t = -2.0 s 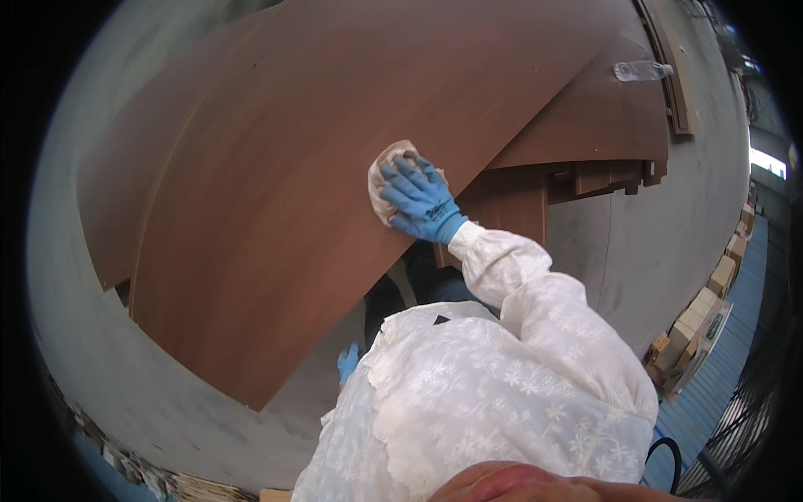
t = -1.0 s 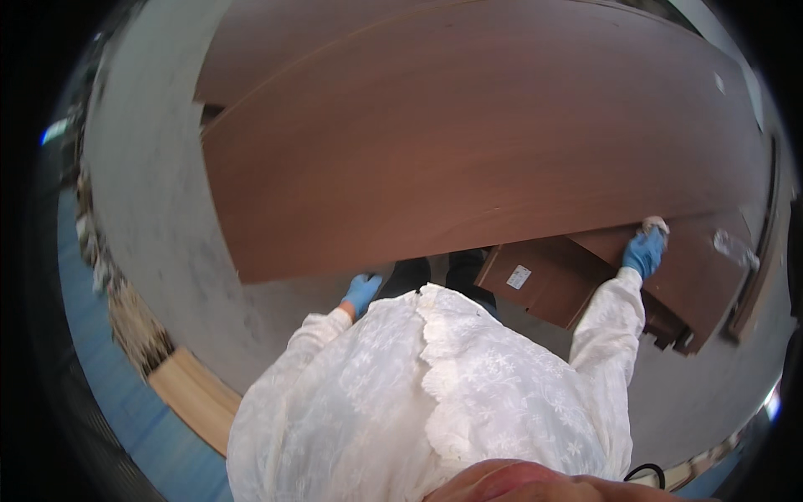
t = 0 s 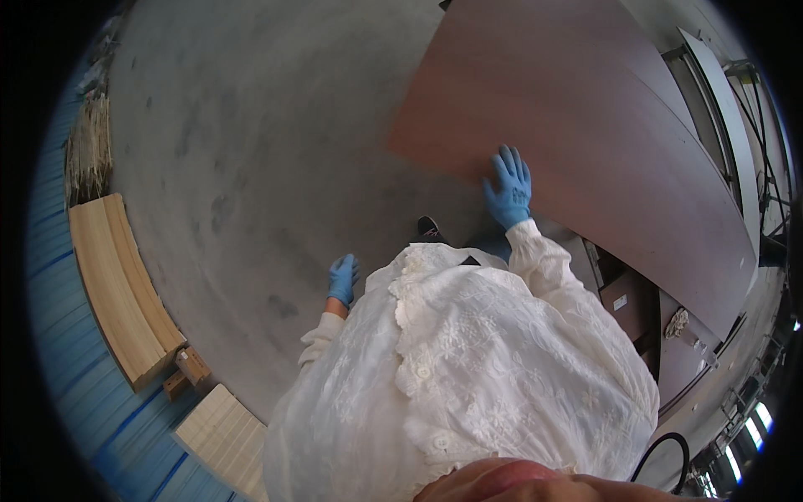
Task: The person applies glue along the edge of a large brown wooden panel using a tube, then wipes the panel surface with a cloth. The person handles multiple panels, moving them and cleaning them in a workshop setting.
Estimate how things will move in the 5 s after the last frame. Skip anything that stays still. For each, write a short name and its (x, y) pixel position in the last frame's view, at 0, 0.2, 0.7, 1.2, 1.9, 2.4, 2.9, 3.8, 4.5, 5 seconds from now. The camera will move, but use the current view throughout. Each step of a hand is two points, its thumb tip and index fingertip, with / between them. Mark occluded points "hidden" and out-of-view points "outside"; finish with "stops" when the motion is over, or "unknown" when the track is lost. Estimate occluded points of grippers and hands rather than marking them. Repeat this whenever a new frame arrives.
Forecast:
large brown wooden panel with white label: (609, 157) (609, 157) (609, 157) (609, 157) (609, 157) (609, 157) (609, 157) (609, 157) (609, 157) (659, 232)
left hand: (353, 253)/(356, 255) (319, 221)/(322, 224) (240, 166)/(243, 170) (241, 89)/(238, 98) outside outside outside (681, 23)/(678, 23) (734, 163)/(727, 157) (733, 216)/(718, 202)
right hand: (488, 179)/(497, 157) (451, 146)/(455, 124) (373, 77)/(378, 59) outside outside outside outside (647, 25)/(641, 28) (714, 144)/(708, 149) (677, 240)/(671, 246)

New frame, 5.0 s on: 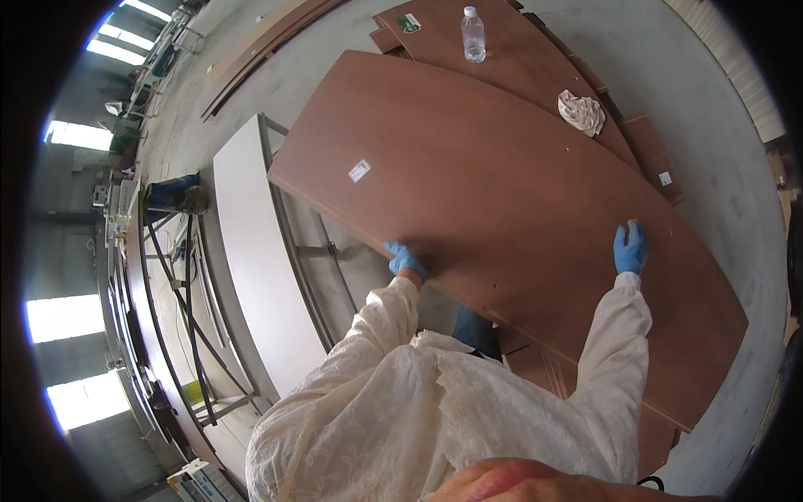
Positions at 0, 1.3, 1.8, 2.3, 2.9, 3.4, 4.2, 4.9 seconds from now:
large brown wooden panel with white label: (514, 213) (500, 214) (517, 223) (507, 223) (493, 212) (453, 160) (371, 153) (356, 85)
left hand: (385, 239)/(403, 255) (376, 258)/(394, 271) (370, 254)/(400, 262) (382, 256)/(415, 265) (372, 248)/(407, 259) (303, 209)/(323, 210) (269, 215)/(291, 209) (279, 151)/(294, 150)
right hand: (624, 227)/(631, 222) (649, 190)/(656, 206) (649, 193)/(654, 205) (667, 207)/(671, 227) (665, 198)/(671, 223) (651, 133)/(662, 152) (476, 33)/(542, 52) outside

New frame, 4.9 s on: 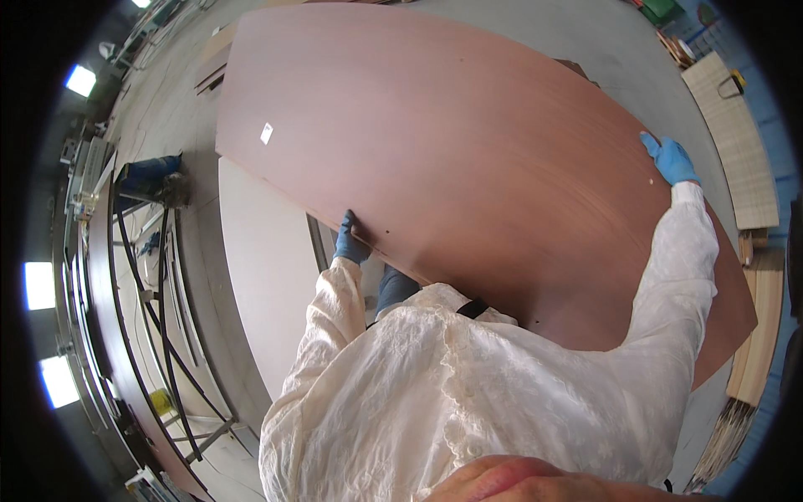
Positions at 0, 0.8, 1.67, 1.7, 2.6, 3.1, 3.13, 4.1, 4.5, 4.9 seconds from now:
large brown wooden panel with white label: (483, 169) (424, 48) outside outside outside outside outside outside outside outside
left hand: (348, 210)/(362, 209) (334, 77)/(345, 81) (322, 23)/(330, 27) (323, 21)/(331, 25) outside outside outside outside outside outside
right hand: (641, 133)/(661, 155) (533, 21)/(558, 38) outside outside outside outside outside outside outside outside

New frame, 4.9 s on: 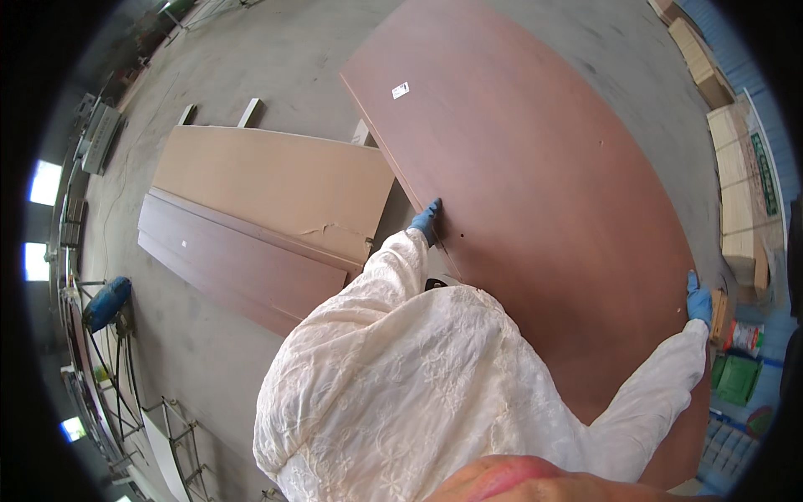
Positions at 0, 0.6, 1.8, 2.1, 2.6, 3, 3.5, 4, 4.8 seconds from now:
large brown wooden panel with white label: (558, 226) (535, 63) outside outside (292, 21) (271, 56) (271, 96) (274, 123) (284, 132)
left hand: (438, 199)/(442, 209) (434, 93)/(436, 113) (389, 40)/(394, 52) (374, 55)/(381, 64) (348, 56)/(354, 66) (346, 67)/(352, 77) (359, 78)/(364, 83) (357, 86)/(358, 92) (348, 89)/(350, 93)
right hand: (691, 270)/(700, 283) (645, 49)/(659, 62) outside outside outside (216, 43)/(215, 43) (201, 110)/(197, 109) (204, 158)/(199, 157) (203, 171)/(198, 168)

